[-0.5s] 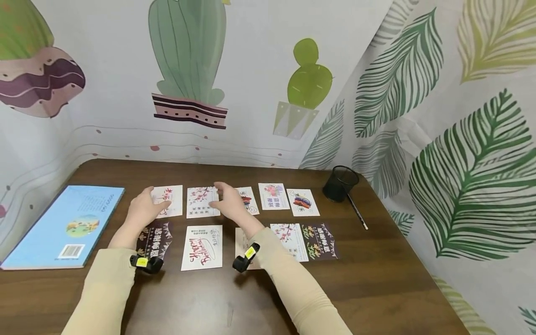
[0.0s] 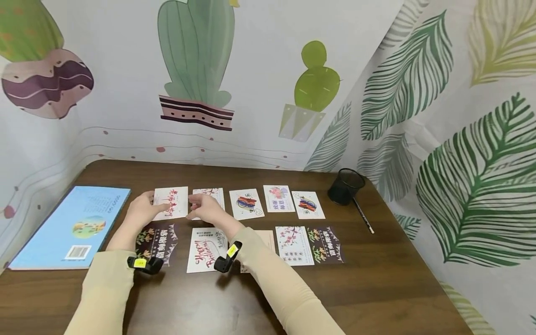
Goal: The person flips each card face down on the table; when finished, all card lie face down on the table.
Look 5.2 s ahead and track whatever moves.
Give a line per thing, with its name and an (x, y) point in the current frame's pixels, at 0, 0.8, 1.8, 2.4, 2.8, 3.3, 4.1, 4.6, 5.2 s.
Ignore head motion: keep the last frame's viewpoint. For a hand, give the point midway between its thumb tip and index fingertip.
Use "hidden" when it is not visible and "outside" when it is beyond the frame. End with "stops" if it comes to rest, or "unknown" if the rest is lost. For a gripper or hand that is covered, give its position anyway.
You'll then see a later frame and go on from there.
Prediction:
white card with red Chinese characters: (170, 203) (170, 204) (171, 197) (168, 189) (170, 187) (163, 194) (165, 203) stops
left hand: (160, 200) (156, 197) (159, 190) (173, 188) (159, 186) (147, 193) (146, 200) (150, 197) (139, 224)
right hand: (187, 207) (185, 208) (181, 199) (170, 193) (171, 193) (179, 201) (176, 206) (182, 220) (179, 241)

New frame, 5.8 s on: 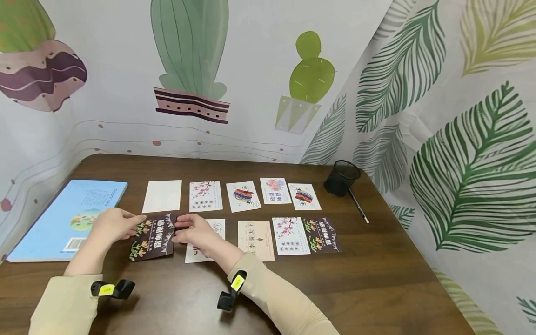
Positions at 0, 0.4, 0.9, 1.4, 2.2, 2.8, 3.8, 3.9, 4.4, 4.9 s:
dark purple floral card: (153, 237) (152, 234) (155, 230) (155, 216) (152, 224) (152, 234) stops
left hand: (137, 220) (138, 220) (139, 214) (161, 205) (138, 213) (135, 227) (171, 199) (182, 198) (195, 197) (195, 197)
right hand: (173, 231) (162, 229) (159, 230) (151, 218) (156, 223) (158, 236) (197, 208) (208, 204) (220, 202) (222, 198)

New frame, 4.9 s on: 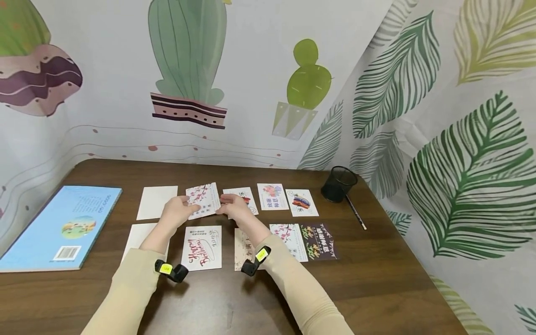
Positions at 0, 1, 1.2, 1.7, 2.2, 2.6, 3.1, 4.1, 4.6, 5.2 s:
white card with pink blossom branches: (203, 200) (205, 193) (205, 191) (208, 186) (207, 193) (202, 199) stops
left hand: (192, 203) (206, 190) (210, 187) (209, 181) (195, 189) (187, 197) (183, 201) (192, 213) (200, 225) (203, 231)
right hand: (218, 204) (213, 197) (212, 195) (206, 190) (210, 194) (211, 202) (211, 204) (221, 214) (225, 227) (225, 229)

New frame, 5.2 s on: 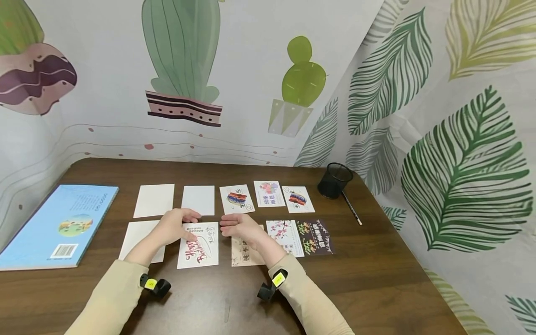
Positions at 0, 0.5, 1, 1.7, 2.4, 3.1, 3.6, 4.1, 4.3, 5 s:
white Happy Birthday card: (198, 245) (197, 237) (203, 228) (208, 207) (203, 210) (204, 224) (198, 234) (197, 240) stops
left hand: (200, 229) (198, 221) (198, 209) (213, 205) (204, 206) (192, 220) (185, 227) (184, 232) (184, 233) (204, 220)
right hand: (221, 226) (213, 233) (211, 228) (212, 209) (205, 216) (220, 209) (214, 220) (213, 226) (213, 225) (218, 219)

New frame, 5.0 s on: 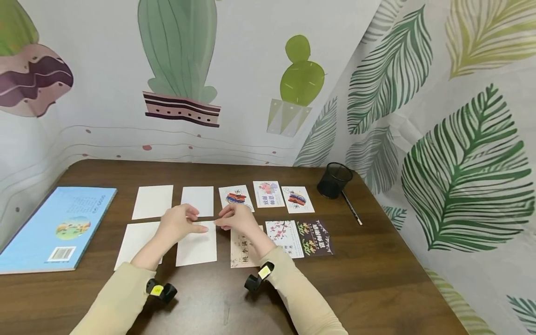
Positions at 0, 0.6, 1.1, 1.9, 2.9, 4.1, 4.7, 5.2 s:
white card with red and blue brushstrokes: (236, 199) (237, 200) (237, 200) (240, 194) (248, 184) (245, 188) (241, 195) (238, 198)
left hand: (203, 221) (234, 198) (240, 198) (243, 193) (252, 186) (238, 188) (228, 193) (226, 193)
right hand: (217, 220) (241, 210) (246, 207) (247, 193) (255, 187) (257, 190) (255, 196) (251, 198)

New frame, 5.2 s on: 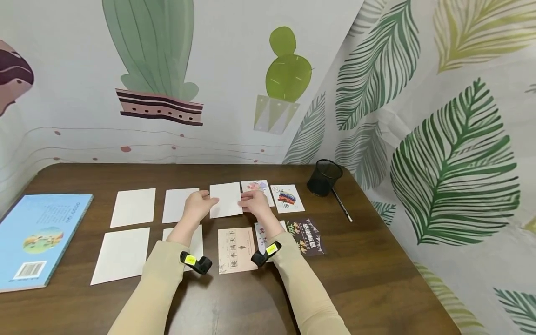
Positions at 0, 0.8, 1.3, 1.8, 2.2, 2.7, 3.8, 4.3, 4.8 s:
white card with pastel flowers and purple text: (257, 192) (257, 192) (257, 192) (257, 194) (258, 194) (258, 190) (261, 181) (258, 180) (256, 179)
left hand: (212, 195) (214, 197) (223, 193) (248, 193) (251, 194) (251, 195) (254, 183) (266, 181) (264, 178)
right hand: (239, 199) (239, 202) (261, 196) (270, 197) (270, 197) (272, 189) (265, 184) (261, 185) (257, 189)

